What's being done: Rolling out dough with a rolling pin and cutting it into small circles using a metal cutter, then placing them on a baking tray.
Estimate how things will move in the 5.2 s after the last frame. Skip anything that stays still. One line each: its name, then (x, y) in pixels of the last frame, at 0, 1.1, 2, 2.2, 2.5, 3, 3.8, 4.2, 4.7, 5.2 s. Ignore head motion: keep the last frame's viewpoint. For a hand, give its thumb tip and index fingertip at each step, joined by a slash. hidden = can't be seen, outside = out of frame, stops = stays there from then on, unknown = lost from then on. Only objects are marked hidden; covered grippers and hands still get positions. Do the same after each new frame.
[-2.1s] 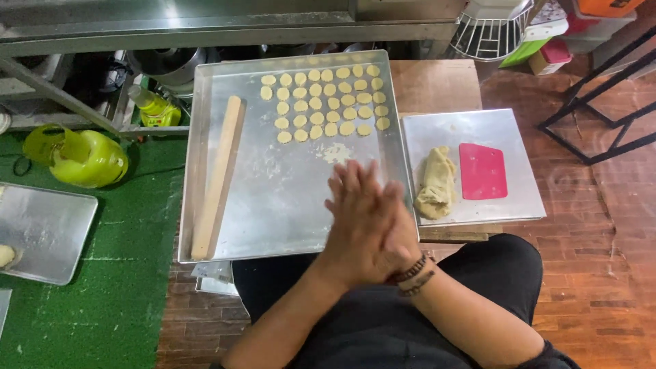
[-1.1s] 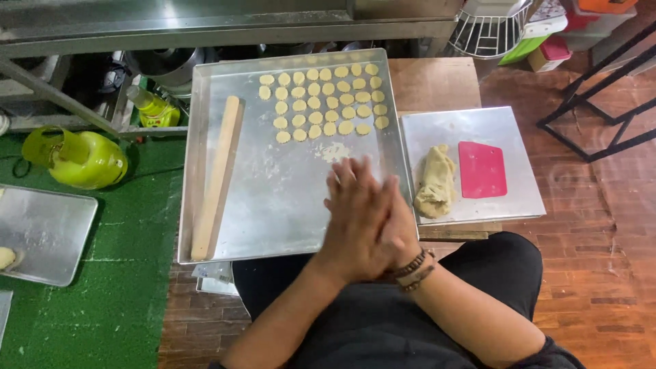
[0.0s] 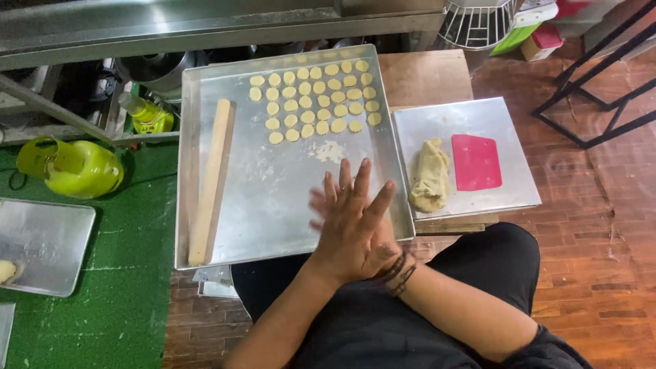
left hand: (402, 250)/(394, 183) (386, 239)/(378, 170) (407, 248)/(401, 182) (391, 230)/(377, 167) (384, 226)/(370, 165) (403, 243)/(390, 176) (381, 226)/(369, 165) (383, 223)/(365, 163) (401, 243)/(392, 180) (380, 220)/(363, 162)
right hand: (395, 177)/(342, 165) (374, 189)/(341, 179) (374, 192)/(360, 178) (367, 200)/(348, 185) (384, 181)/(341, 170) (380, 183)/(336, 167) (387, 175)/(348, 167) (384, 190)/(343, 194) (396, 178)/(350, 169) (372, 205)/(340, 192)

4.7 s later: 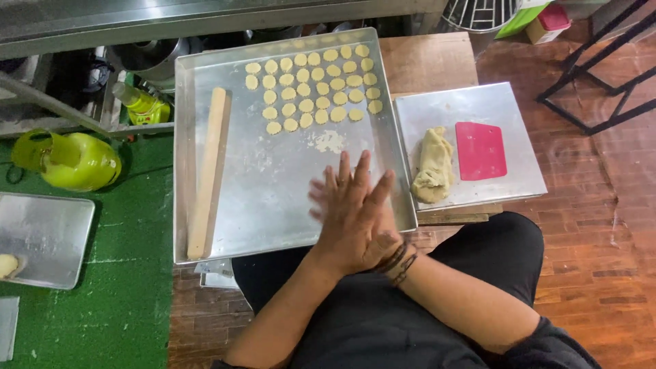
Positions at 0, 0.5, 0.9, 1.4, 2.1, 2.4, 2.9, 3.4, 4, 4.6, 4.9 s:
left hand: (403, 237)/(393, 172) (381, 213)/(363, 153) (386, 218)/(366, 157) (402, 239)/(389, 170) (386, 225)/(374, 164) (390, 229)/(379, 166) (387, 220)/(370, 161) (391, 225)/(377, 165) (340, 196)/(323, 151) (317, 201)/(318, 189) (303, 193)/(307, 181)
right hand: (397, 170)/(349, 160) (372, 197)/(340, 184) (391, 173)/(347, 163) (380, 174)/(331, 169) (387, 187)/(350, 163) (378, 177)/(335, 169) (385, 169)/(334, 162) (381, 165)/(327, 164) (329, 207)/(316, 190) (360, 173)/(351, 166) (362, 176)/(354, 172)

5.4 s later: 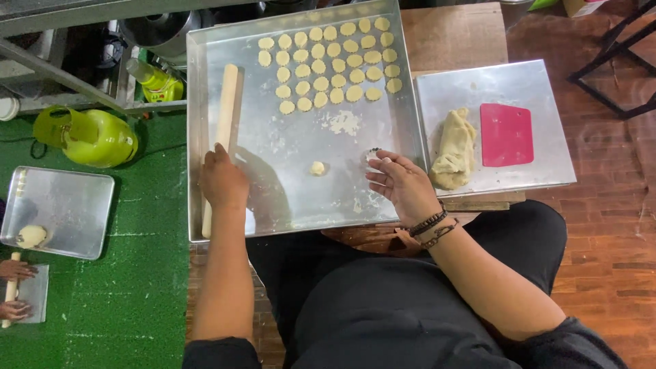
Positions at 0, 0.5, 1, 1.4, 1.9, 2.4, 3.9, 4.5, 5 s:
wooden rolling pin: (219, 151) (257, 138) (289, 167) (287, 167) (288, 172) (289, 180) (282, 174) (280, 148) (281, 165)
round fluted metal cutter: (375, 157) (402, 128) stops
left hand: (234, 169)/(218, 148) (245, 167)/(247, 140) (269, 175)/(286, 160) (274, 178)/(291, 159) (283, 204)/(288, 166) (286, 220)/(290, 182) (276, 218)/(280, 179) (284, 168)/(275, 130) (291, 207)/(285, 166)
right hand: (386, 159)/(379, 153) (395, 153)/(391, 145) (377, 156)/(376, 137) (358, 184)/(359, 153) (358, 191)/(359, 160) (364, 206)/(363, 174) (345, 225)/(354, 185) (335, 169)/(350, 125) (351, 192)/(357, 149)

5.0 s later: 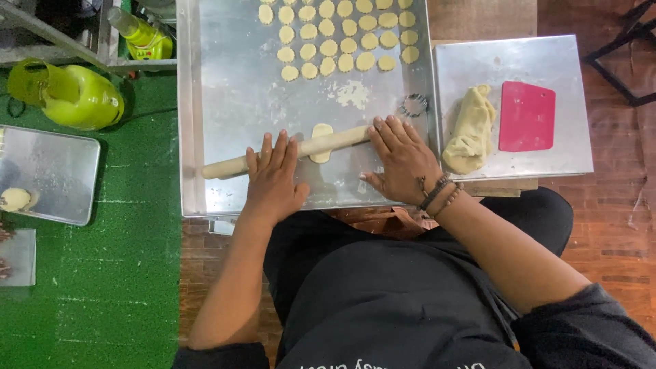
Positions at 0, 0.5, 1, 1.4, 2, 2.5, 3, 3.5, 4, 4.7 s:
wooden rolling pin: (300, 150) (304, 161) (295, 132) (295, 142) (296, 153) (295, 147) (299, 121) (295, 144) (300, 158) (300, 161)
left hand: (298, 188)/(291, 142) (305, 206)/(297, 166) (286, 144)/(273, 108) (285, 166)/(281, 130) (284, 186)/(285, 152) (293, 177)/(288, 141) (301, 126)/(298, 85) (290, 178)/(293, 136) (289, 196)/(295, 160) (290, 200)/(296, 168)
right hand: (363, 175)/(372, 127) (370, 184)/(377, 142) (341, 129)/(355, 85) (351, 159)/(359, 116) (359, 200)/(365, 159) (357, 189)/(370, 150) (355, 148)/(381, 107) (359, 181)/(371, 136) (367, 180)/(373, 150) (369, 183)/(372, 156)

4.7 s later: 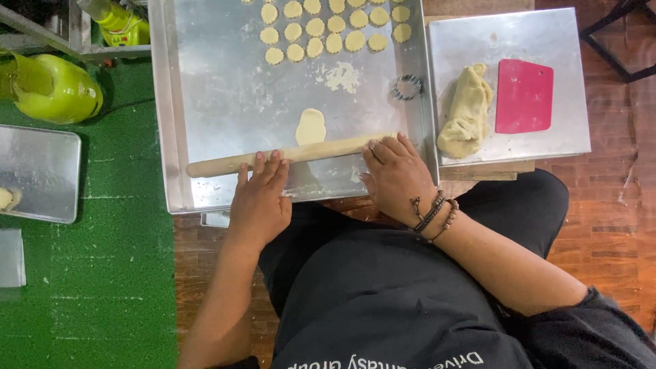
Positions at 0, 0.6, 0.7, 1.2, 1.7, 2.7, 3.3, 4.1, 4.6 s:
wooden rolling pin: (289, 156) (286, 128) (286, 124) (288, 113) (289, 123) (298, 155) (216, 104) (193, 109) (193, 109)
round fluted metal cutter: (407, 87) (407, 87) (407, 87) (407, 87) (407, 87) (416, 81) (362, 110) (306, 133) (312, 134)
left hand: (280, 197)/(285, 162) (282, 150)/(276, 108) (282, 142)/(274, 99) (294, 102)/(273, 70) (297, 130)/(279, 99) (287, 169)/(290, 149) (222, 124)/(211, 101) (254, 131)/(254, 118) (304, 146)/(306, 127)
right hand: (362, 176)/(364, 148) (347, 140)/(361, 96) (344, 130)/(361, 86) (340, 101)/(361, 58) (342, 134)/(359, 87) (411, 98)/(401, 85) (352, 135)/(356, 101) (320, 142)/(313, 109) (320, 145)/(316, 124)

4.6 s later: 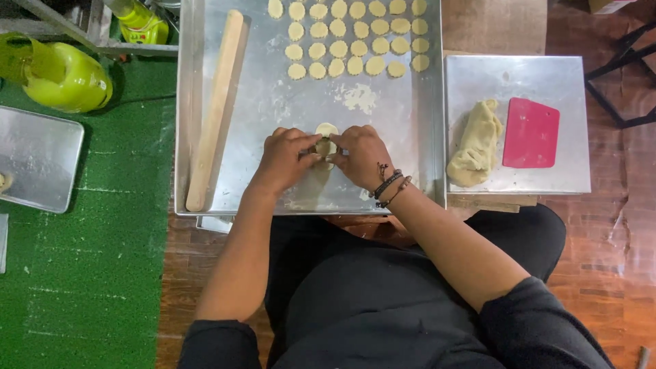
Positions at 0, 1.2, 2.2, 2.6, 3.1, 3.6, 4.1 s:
round fluted metal cutter: (326, 148) (325, 146) (332, 141) (352, 132) (377, 122) stops
left hand: (316, 158)/(320, 140) (286, 136)/(293, 119) (282, 136)/(294, 123) (284, 137)/(295, 124) stops
right hand: (332, 158)/(330, 138) (320, 160)/(324, 132) (325, 152)/(332, 125) (354, 126)/(351, 111) (329, 128)/(328, 123) (343, 180)/(339, 176) (343, 157)/(355, 150)

